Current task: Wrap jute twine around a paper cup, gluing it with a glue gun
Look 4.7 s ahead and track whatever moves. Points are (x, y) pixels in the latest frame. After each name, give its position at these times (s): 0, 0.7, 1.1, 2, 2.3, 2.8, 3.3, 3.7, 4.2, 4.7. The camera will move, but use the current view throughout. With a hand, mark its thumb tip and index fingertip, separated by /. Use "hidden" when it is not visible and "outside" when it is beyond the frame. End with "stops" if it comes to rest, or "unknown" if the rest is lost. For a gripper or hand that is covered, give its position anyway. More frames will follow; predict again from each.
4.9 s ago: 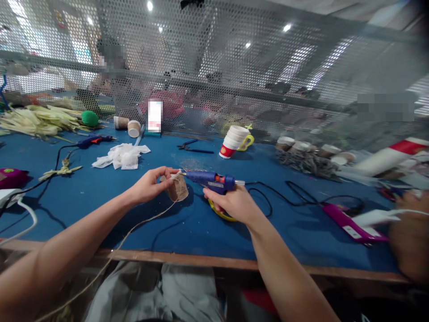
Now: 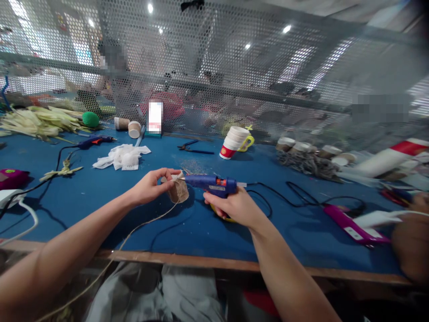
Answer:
twine-wrapped paper cup: (178, 190) (177, 189) (178, 189) (177, 191) (182, 192) (186, 196) (186, 200) (185, 202) (185, 203) (180, 207)
blue glue gun: (217, 184) (217, 179) (222, 168) stops
jute twine strand: (118, 250) (118, 250) (118, 250) (118, 249) (116, 246) (119, 247) (120, 248) (123, 253) (124, 257) (118, 253)
left hand: (177, 181)/(171, 185) (175, 181)/(170, 186) (175, 182)/(171, 186) (178, 184)/(171, 186) (180, 185)/(174, 189) (179, 187)/(176, 191) (177, 188)/(176, 190) (176, 186)/(176, 188) (179, 194)/(176, 190) (186, 200)/(177, 199)
right hand: (204, 195)/(209, 206) (206, 189)/(212, 200) (212, 175)/(214, 175) (181, 188)/(180, 190) (195, 177)/(196, 181) (197, 178)/(200, 182) (197, 179)/(197, 182) (199, 182)/(204, 185) (197, 186)/(203, 186) (188, 190)/(192, 191)

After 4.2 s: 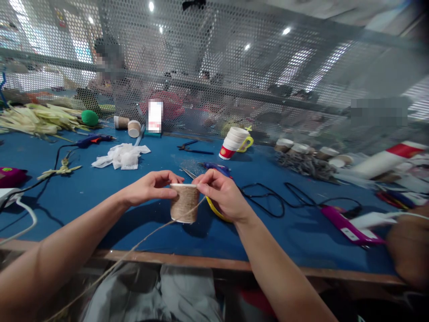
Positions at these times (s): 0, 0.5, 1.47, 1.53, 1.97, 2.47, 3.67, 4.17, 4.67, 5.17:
twine-wrapped paper cup: (184, 203) (180, 207) (180, 204) (180, 204) (182, 190) (180, 191) (178, 184) stops
blue glue gun: (221, 169) (221, 169) (221, 169) (221, 169) (221, 169) (219, 169) (209, 189) (209, 189) (213, 185) (212, 185)
jute twine strand: (123, 257) (117, 253) (117, 251) (117, 251) (109, 240) (110, 245) (100, 236) (100, 239) stops
left hand: (179, 194)/(176, 190) (185, 200)/(177, 199) (185, 195)/(179, 197) (184, 194)/(179, 197) (179, 185)/(175, 189) (176, 189)/(172, 192) (174, 178)/(169, 183) stops
right hand: (197, 186)/(203, 186) (187, 190)/(191, 191) (188, 191)/(192, 192) (188, 191)/(192, 193) (207, 174)/(205, 164) (219, 174)/(220, 174) (199, 192)/(207, 197) (200, 193)/(206, 196) (204, 190)/(209, 195) (203, 191)/(210, 199)

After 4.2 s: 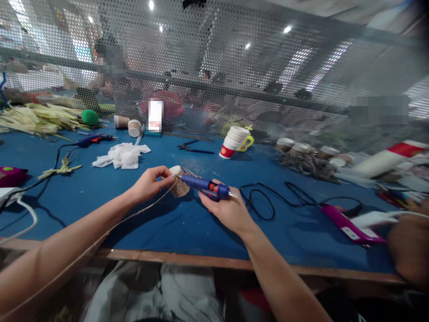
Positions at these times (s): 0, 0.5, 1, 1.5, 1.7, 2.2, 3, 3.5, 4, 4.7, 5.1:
blue glue gun: (210, 188) (213, 184) (213, 185) (215, 181) (215, 183) (210, 187) (215, 181) (216, 182) (216, 175) (218, 170) (219, 168)
right hand: (200, 193)/(207, 196) (204, 190)/(209, 194) (203, 190)/(210, 199) (206, 188)/(212, 199) (205, 189)/(213, 201) (200, 193)/(208, 204) (205, 187)/(211, 198) (204, 189)/(209, 198) (205, 182)/(210, 189) unknown

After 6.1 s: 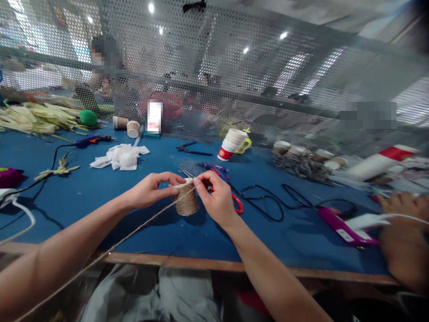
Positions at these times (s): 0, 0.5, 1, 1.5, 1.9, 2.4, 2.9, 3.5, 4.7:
twine-wrapped paper cup: (186, 198) (186, 202) (183, 198) (178, 195) (179, 198) (180, 195) (179, 194) (178, 187) (178, 186)
blue glue gun: (218, 170) (218, 170) (218, 170) (218, 170) (218, 170) (218, 170) (218, 158) (215, 182) (211, 186)
jute twine strand: (113, 249) (125, 247) (124, 246) (113, 245) (109, 239) (115, 241) (108, 241) (101, 235) (101, 238)
left hand: (179, 190)/(177, 191) (177, 189)/(176, 192) (178, 190)/(177, 185) (186, 188)/(181, 187) (181, 186)/(177, 188) (174, 187)/(171, 188) (174, 186)/(171, 190) (172, 181)/(167, 183) (172, 181)/(167, 183)
right hand: (197, 180)/(198, 184) (198, 180)/(198, 184) (196, 181)/(198, 185) (190, 185)/(191, 188) (190, 184)/(188, 178) (222, 178)/(223, 176) (216, 172)/(216, 167) (203, 189)/(203, 192) (203, 191)/(201, 194)

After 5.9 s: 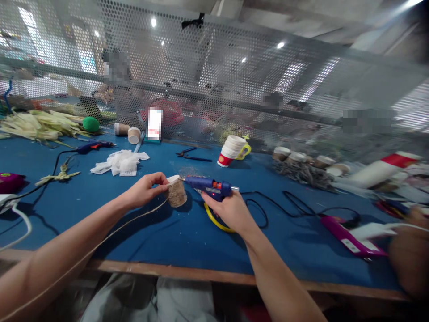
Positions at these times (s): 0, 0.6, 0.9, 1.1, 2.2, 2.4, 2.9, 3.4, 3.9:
twine-wrapped paper cup: (176, 192) (176, 194) (176, 193) (176, 192) (177, 196) (182, 199) (184, 201) (185, 204) (185, 210)
blue glue gun: (213, 188) (208, 191) (213, 187) (218, 181) (216, 177) stops
jute twine strand: (101, 241) (100, 242) (99, 244) (97, 244) (93, 249) (94, 248) (99, 251) (101, 253) (102, 254)
left hand: (169, 186)/(165, 189) (169, 186)/(166, 188) (169, 187)/(166, 189) (168, 186)/(166, 188) (174, 190)/(170, 192) (176, 193)/(172, 194) (175, 194)/(173, 195) (177, 195)/(173, 198) (176, 197)/(173, 199)
right hand: (205, 193)/(203, 197) (199, 197)/(201, 204) (203, 194)/(209, 204) (207, 188)/(214, 197) (176, 192)/(177, 195) (186, 187)/(186, 192) (195, 186)/(195, 190) stops

